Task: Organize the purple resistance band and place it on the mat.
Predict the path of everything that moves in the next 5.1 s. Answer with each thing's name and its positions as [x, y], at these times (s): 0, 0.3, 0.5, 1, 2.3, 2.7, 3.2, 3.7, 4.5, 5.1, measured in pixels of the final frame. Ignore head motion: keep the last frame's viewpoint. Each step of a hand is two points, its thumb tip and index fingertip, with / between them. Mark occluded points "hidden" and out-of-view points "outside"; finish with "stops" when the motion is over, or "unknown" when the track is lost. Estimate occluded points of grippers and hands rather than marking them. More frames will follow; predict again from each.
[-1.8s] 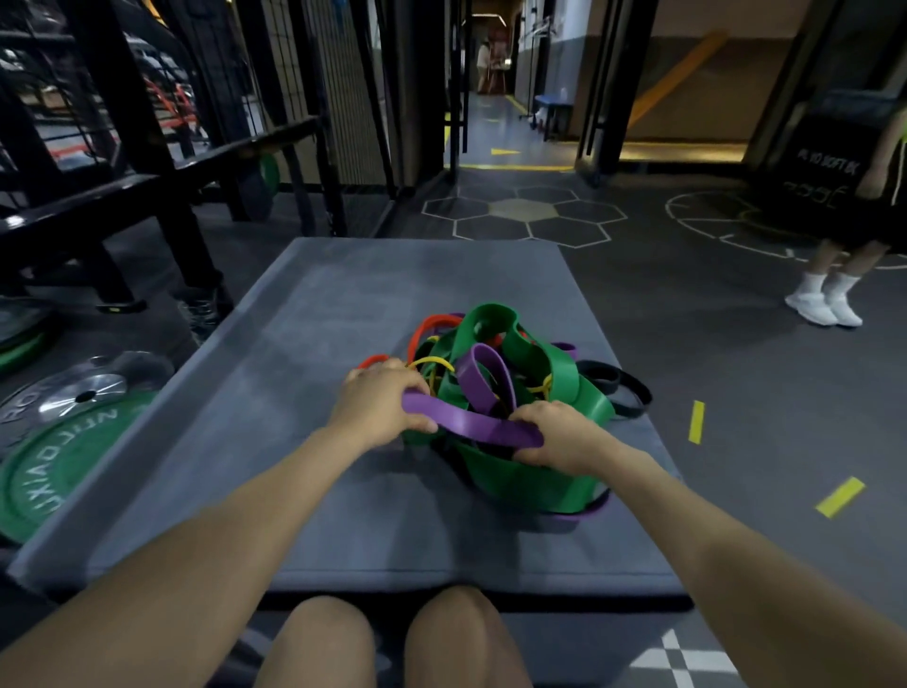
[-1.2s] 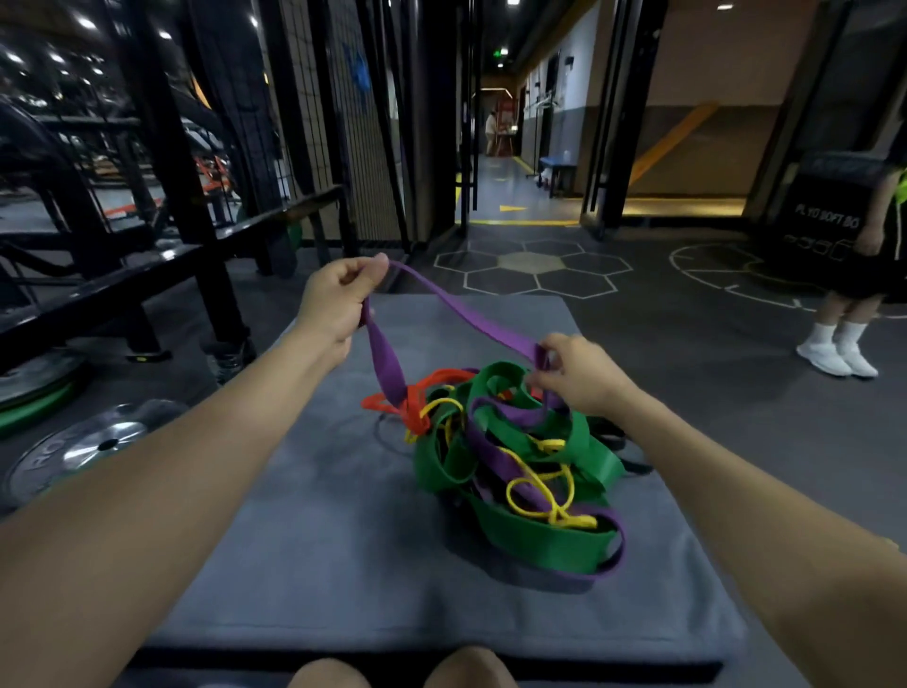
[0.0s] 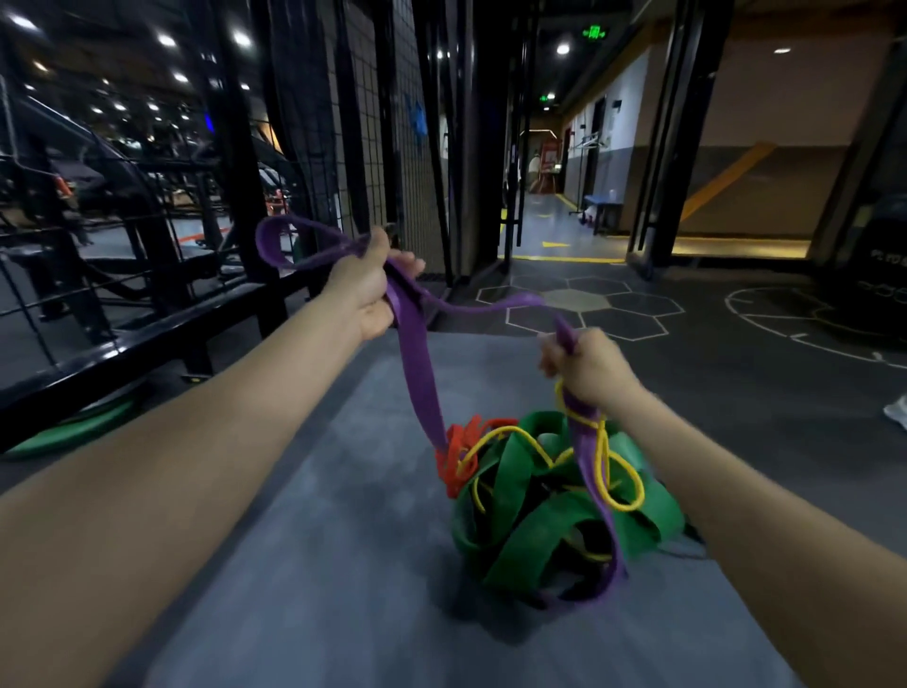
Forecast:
purple resistance band: [418, 312] [453, 345] [488, 353] [464, 382] [405, 371] [456, 335] [480, 365] [419, 455] [408, 403] [406, 455]
green resistance band: [546, 511] [546, 511] [546, 511] [546, 511] [543, 525] [587, 517] [587, 517] [568, 530] [592, 477] [558, 510]
thin yellow resistance band: [595, 461] [597, 419] [562, 551] stops
left hand: [383, 231]/[408, 257] [434, 314]/[446, 317] [507, 340]/[496, 336] [499, 396]/[492, 393] [408, 297]/[415, 304] [392, 241]/[398, 245] [515, 387]/[517, 373] [423, 398]/[437, 406] [375, 313]/[390, 321] [370, 379]/[382, 382]
right hand: [538, 334]/[541, 370] [545, 248]/[553, 286] [539, 242]/[537, 264] [448, 297]/[449, 291] [437, 499]/[423, 421] [478, 391]/[473, 365] [475, 314]/[476, 300] [469, 482]/[468, 455] [604, 410]/[601, 414] [470, 472]/[441, 470]

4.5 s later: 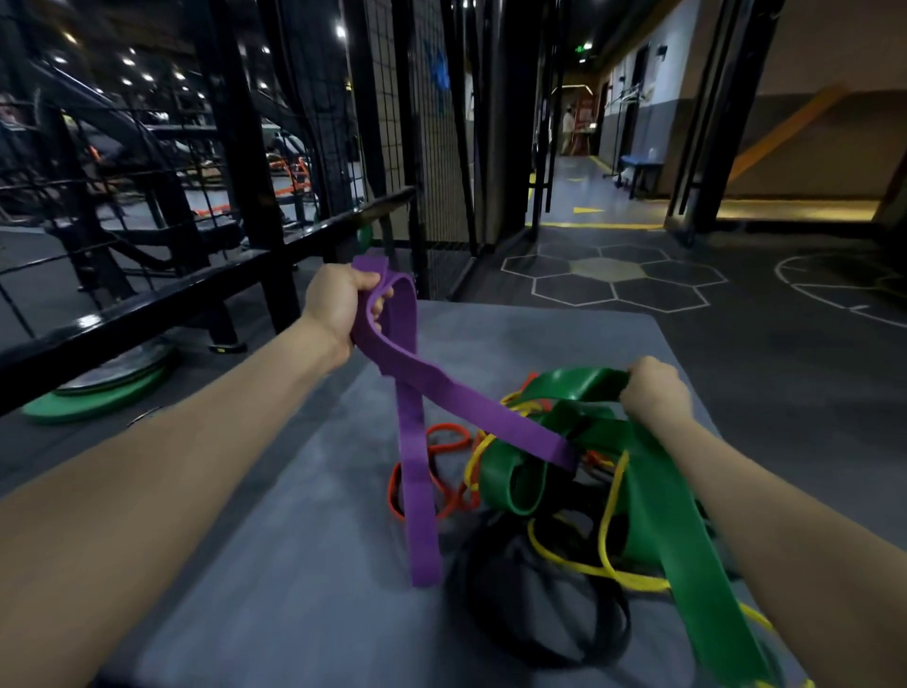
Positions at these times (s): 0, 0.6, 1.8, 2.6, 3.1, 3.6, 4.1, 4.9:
purple resistance band: [411, 383] [409, 440] [422, 393] [359, 478] [350, 445] [343, 450] [321, 453] [315, 452]
green resistance band: [624, 468] [581, 503] [591, 544] stops
left hand: [374, 279]/[389, 289] [370, 354]/[382, 358] [393, 174]/[410, 187] [365, 313]/[318, 353] [381, 190]/[410, 217] [377, 358]/[394, 342] [325, 271]/[327, 267] [354, 372]/[341, 385]
right hand: [641, 392]/[636, 397] [485, 458]/[453, 454] [463, 411]/[441, 341] [406, 228]/[433, 245] [346, 119]/[382, 119] [491, 43]/[492, 44] [508, 343]/[509, 334] [530, 208]/[499, 200]

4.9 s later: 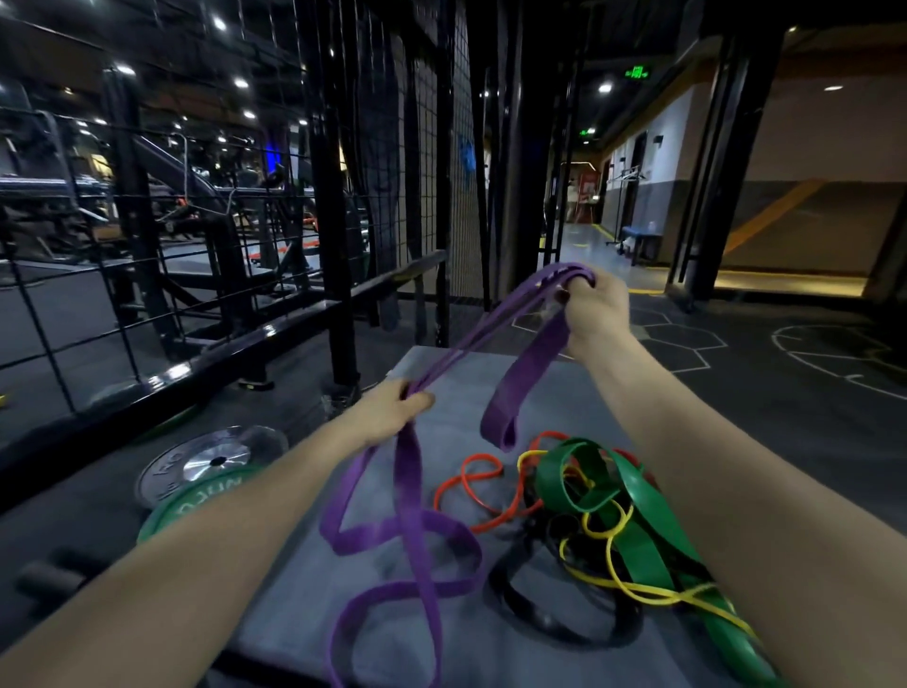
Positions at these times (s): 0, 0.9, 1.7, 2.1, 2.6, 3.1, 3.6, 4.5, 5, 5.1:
purple resistance band: [411, 454] [447, 411] [449, 381] [412, 418] [446, 413] [432, 413] [401, 429] [421, 386] [407, 417] [411, 430]
left hand: [440, 396]/[428, 406] [442, 313]/[442, 295] [444, 220]/[439, 214] [433, 300]/[429, 284] [425, 325]/[415, 323] [460, 348]/[436, 332] [465, 358]/[450, 317] [426, 405]/[419, 395] [462, 359]/[449, 358] [466, 366]/[456, 362]
right hand: [571, 286]/[553, 282] [490, 256]/[459, 254] [447, 223]/[436, 218] [461, 236]/[448, 219] [457, 239]/[442, 222] [446, 230]/[435, 207] [456, 227]/[444, 202] [566, 311]/[555, 278] [476, 399]/[501, 309] [452, 403]/[465, 316]

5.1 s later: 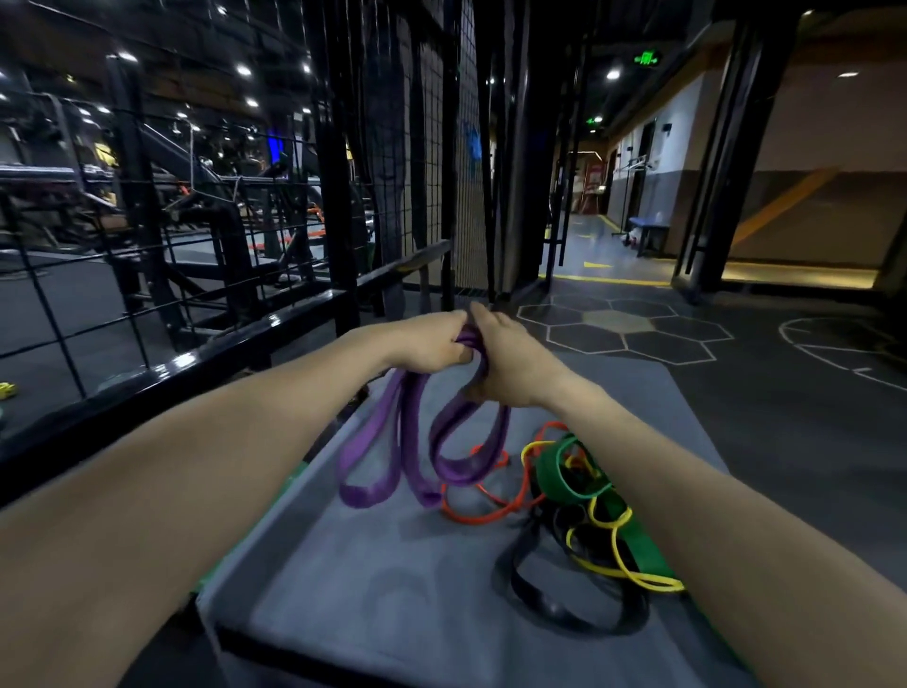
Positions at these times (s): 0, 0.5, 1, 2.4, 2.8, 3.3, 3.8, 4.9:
purple resistance band: [418, 418] [432, 421] [436, 380] [473, 368] [476, 360] [484, 398] [483, 400] [463, 399]
left hand: [474, 355]/[464, 350] [473, 412]/[463, 377] [420, 444]/[427, 422] [389, 384]/[403, 374] [404, 380]/[417, 378] [425, 406]/[443, 388] [446, 417]/[456, 403] [403, 397]/[428, 382]
right hand: [459, 392]/[473, 305] [485, 318]/[475, 314] [508, 327]/[493, 322] [547, 378]/[542, 374] [534, 361]/[529, 359] [537, 403]/[534, 401] [525, 419]/[505, 406] [500, 420]/[497, 409]

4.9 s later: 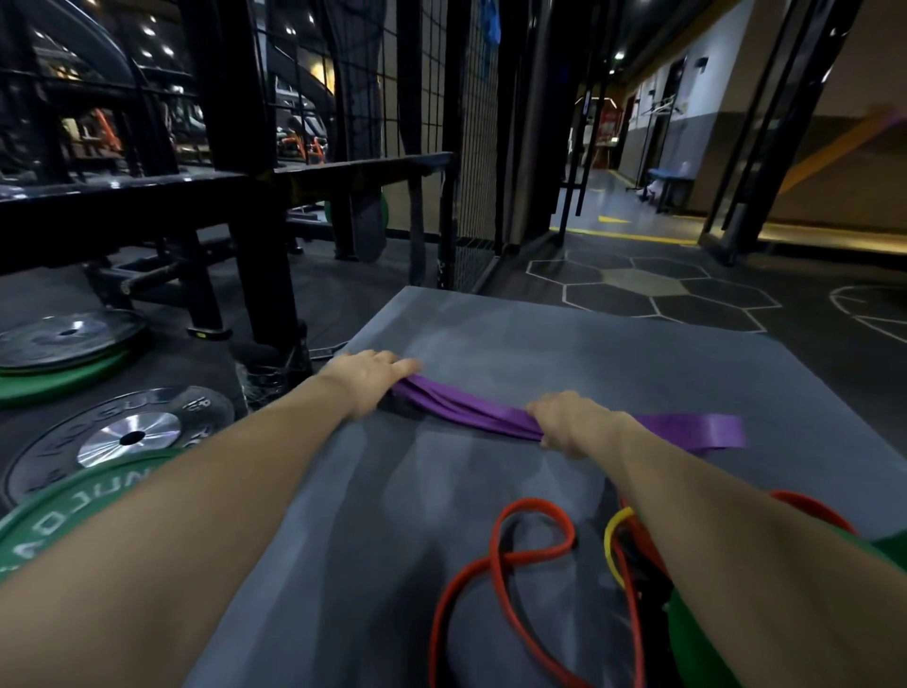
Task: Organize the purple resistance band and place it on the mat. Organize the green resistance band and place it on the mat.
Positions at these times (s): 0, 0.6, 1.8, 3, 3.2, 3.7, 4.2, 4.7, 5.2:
purple resistance band: [489, 414] [496, 420] [496, 421] [524, 421] stops
green resistance band: [701, 638] [701, 638] [701, 638] outside [837, 671] [826, 603] [900, 637] [717, 587] [657, 601]
left hand: [368, 386]/[415, 360] [372, 420]/[419, 377] [439, 414]/[444, 385] [751, 606]/[696, 589] [759, 656]/[664, 589] [856, 646]/[748, 474] unknown
right hand: [542, 433]/[535, 411] [557, 430]/[532, 403] [554, 427]/[520, 407] [819, 582]/[794, 542] [903, 660]/[875, 533] outside unknown

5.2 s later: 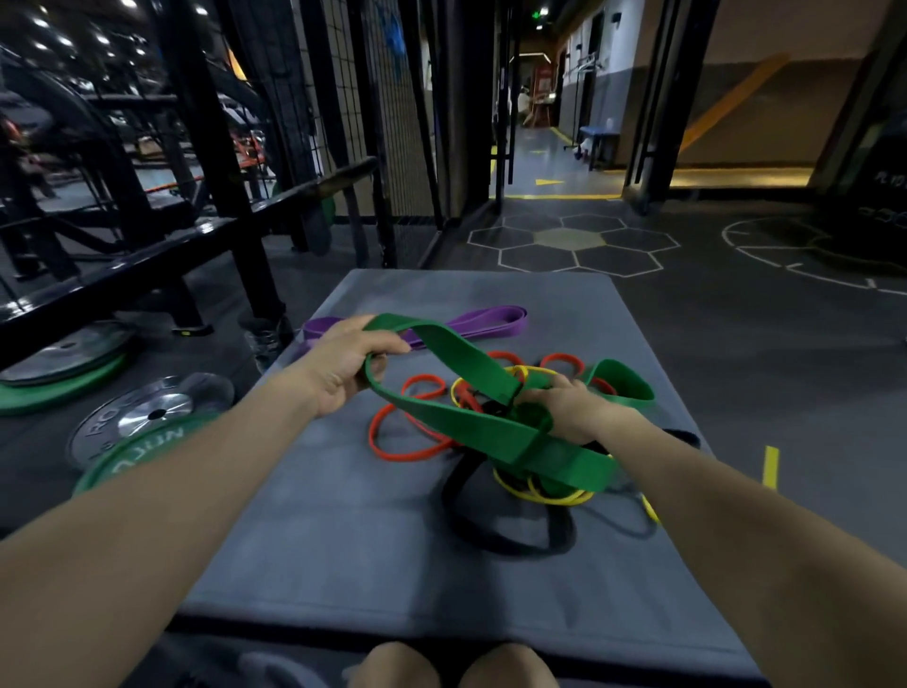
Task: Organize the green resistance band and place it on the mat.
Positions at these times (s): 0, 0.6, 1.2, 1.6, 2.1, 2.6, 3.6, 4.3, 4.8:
green resistance band: [496, 418] [496, 415] [527, 343] [490, 456] [516, 479] [519, 486] [373, 451] [436, 391] [433, 382]
thin yellow resistance band: [539, 489] [539, 489] [539, 489] [539, 489] [539, 489] [487, 491] [329, 411] [387, 410] [387, 410]
red resistance band: [422, 423] [422, 423] [422, 423] [422, 423] [422, 423] [474, 391] [379, 413] [444, 405] [444, 405]
black resistance band: [503, 504] [503, 504] [503, 504] [503, 504] [503, 504] [522, 545] [330, 477] [379, 453] [379, 453]
left hand: [406, 351]/[400, 337] [388, 361]/[380, 348] [341, 188]/[325, 195] [368, 316]/[348, 328] [486, 502]/[455, 416] [477, 493]/[480, 456] [264, 485]/[288, 388] [435, 387]/[415, 371] [438, 350]/[402, 305]
right hand: [551, 422]/[513, 397] [545, 406]/[519, 368] [697, 192]/[700, 221] [660, 241]/[671, 267] [603, 447]/[639, 392] [567, 496]/[578, 433] [426, 392]/[434, 393] [556, 231]/[547, 235] [536, 237]/[529, 245]

